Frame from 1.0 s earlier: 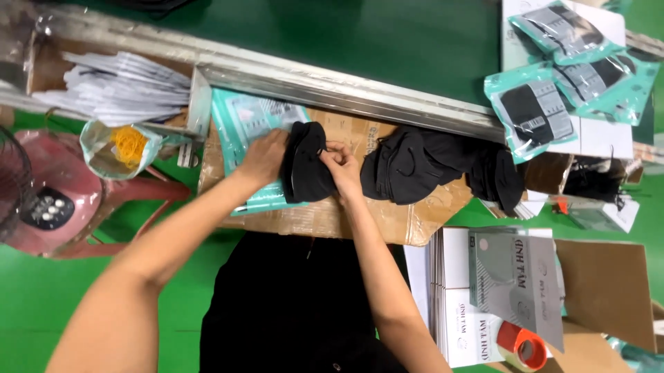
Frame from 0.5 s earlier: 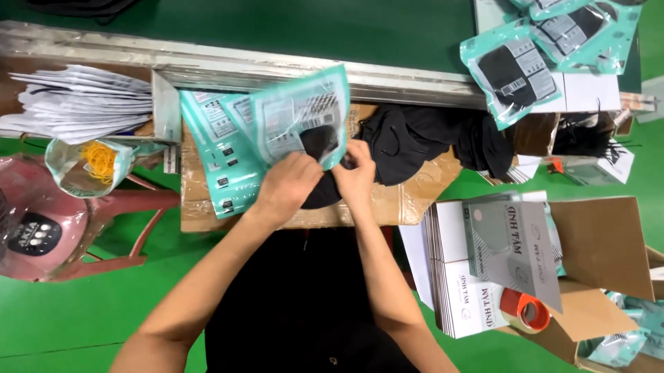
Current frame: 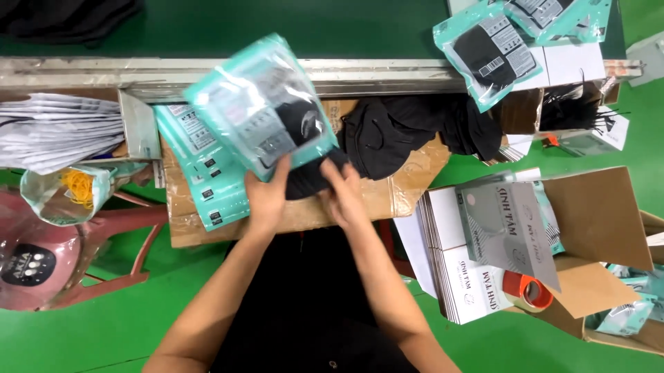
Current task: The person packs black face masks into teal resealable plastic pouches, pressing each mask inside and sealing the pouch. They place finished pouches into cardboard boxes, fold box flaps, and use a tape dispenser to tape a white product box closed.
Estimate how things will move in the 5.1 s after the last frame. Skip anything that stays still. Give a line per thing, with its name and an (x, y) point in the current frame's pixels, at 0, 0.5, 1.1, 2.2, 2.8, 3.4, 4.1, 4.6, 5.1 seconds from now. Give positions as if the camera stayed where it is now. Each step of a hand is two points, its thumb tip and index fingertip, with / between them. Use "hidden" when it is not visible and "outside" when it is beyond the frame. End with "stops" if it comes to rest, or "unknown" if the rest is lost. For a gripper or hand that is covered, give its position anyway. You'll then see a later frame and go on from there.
stack of black face masks: (307, 150) (317, 127) (344, 201) hidden hidden hidden hidden hidden hidden
teal resealable pouch: (261, 107) (316, 134) (353, 193) (564, 258) stops
stack of black face masks: hidden hidden hidden (351, 159) (327, 180) (328, 185) (353, 190) (314, 194) (336, 179)
teal resealable pouch: hidden (249, 133) (249, 133) (249, 133) (249, 133) (249, 133) (282, 154) (268, 152) (321, 132)
left hand: (288, 157)/(281, 148) (338, 207)/(341, 217) (328, 159)/(329, 160) (326, 142)/(346, 130) (321, 206)/(307, 157) (314, 194)/(302, 157) (298, 191)/(303, 185) (296, 192)/(295, 176) (297, 183)/(285, 168)
right hand: (325, 164)/(333, 151) (360, 165)/(360, 152) (416, 175)/(420, 167) (367, 177)/(392, 128) (318, 208)/(340, 163) (336, 199)/(338, 175) (376, 180)/(374, 165) (325, 186)/(329, 179) (342, 176)/(348, 165)

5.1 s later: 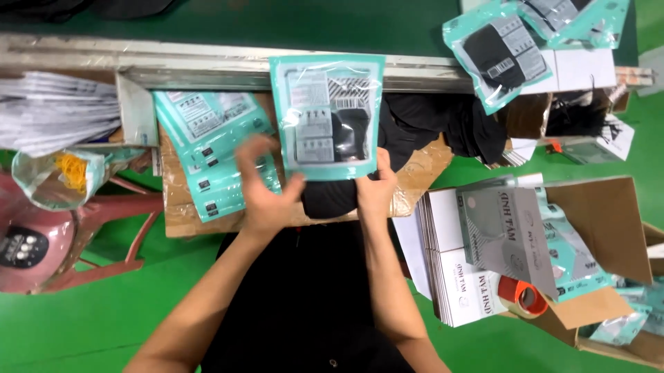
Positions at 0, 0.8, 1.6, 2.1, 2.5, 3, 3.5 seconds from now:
stack of black face masks: (340, 166) (333, 167) (387, 219) hidden hidden hidden hidden
teal resealable pouch: (327, 116) (335, 151) (432, 215) (650, 253) (652, 204) stops
teal pouch of black masks: (496, 54) (496, 54) (496, 54) (496, 54) (496, 54) (503, 82) (468, 73)
left hand: (302, 166)/(290, 151) (332, 191)/(337, 171) (399, 187)/(404, 182) (470, 96)/(465, 102) (466, 101)/(466, 108) (480, 113)/(480, 111) (444, 125)/(448, 111)
right hand: (346, 162)/(353, 151) (359, 183)/(359, 172) (437, 207)/(440, 204) (607, 277)/(630, 272) (613, 90)/(628, 62) outside unknown

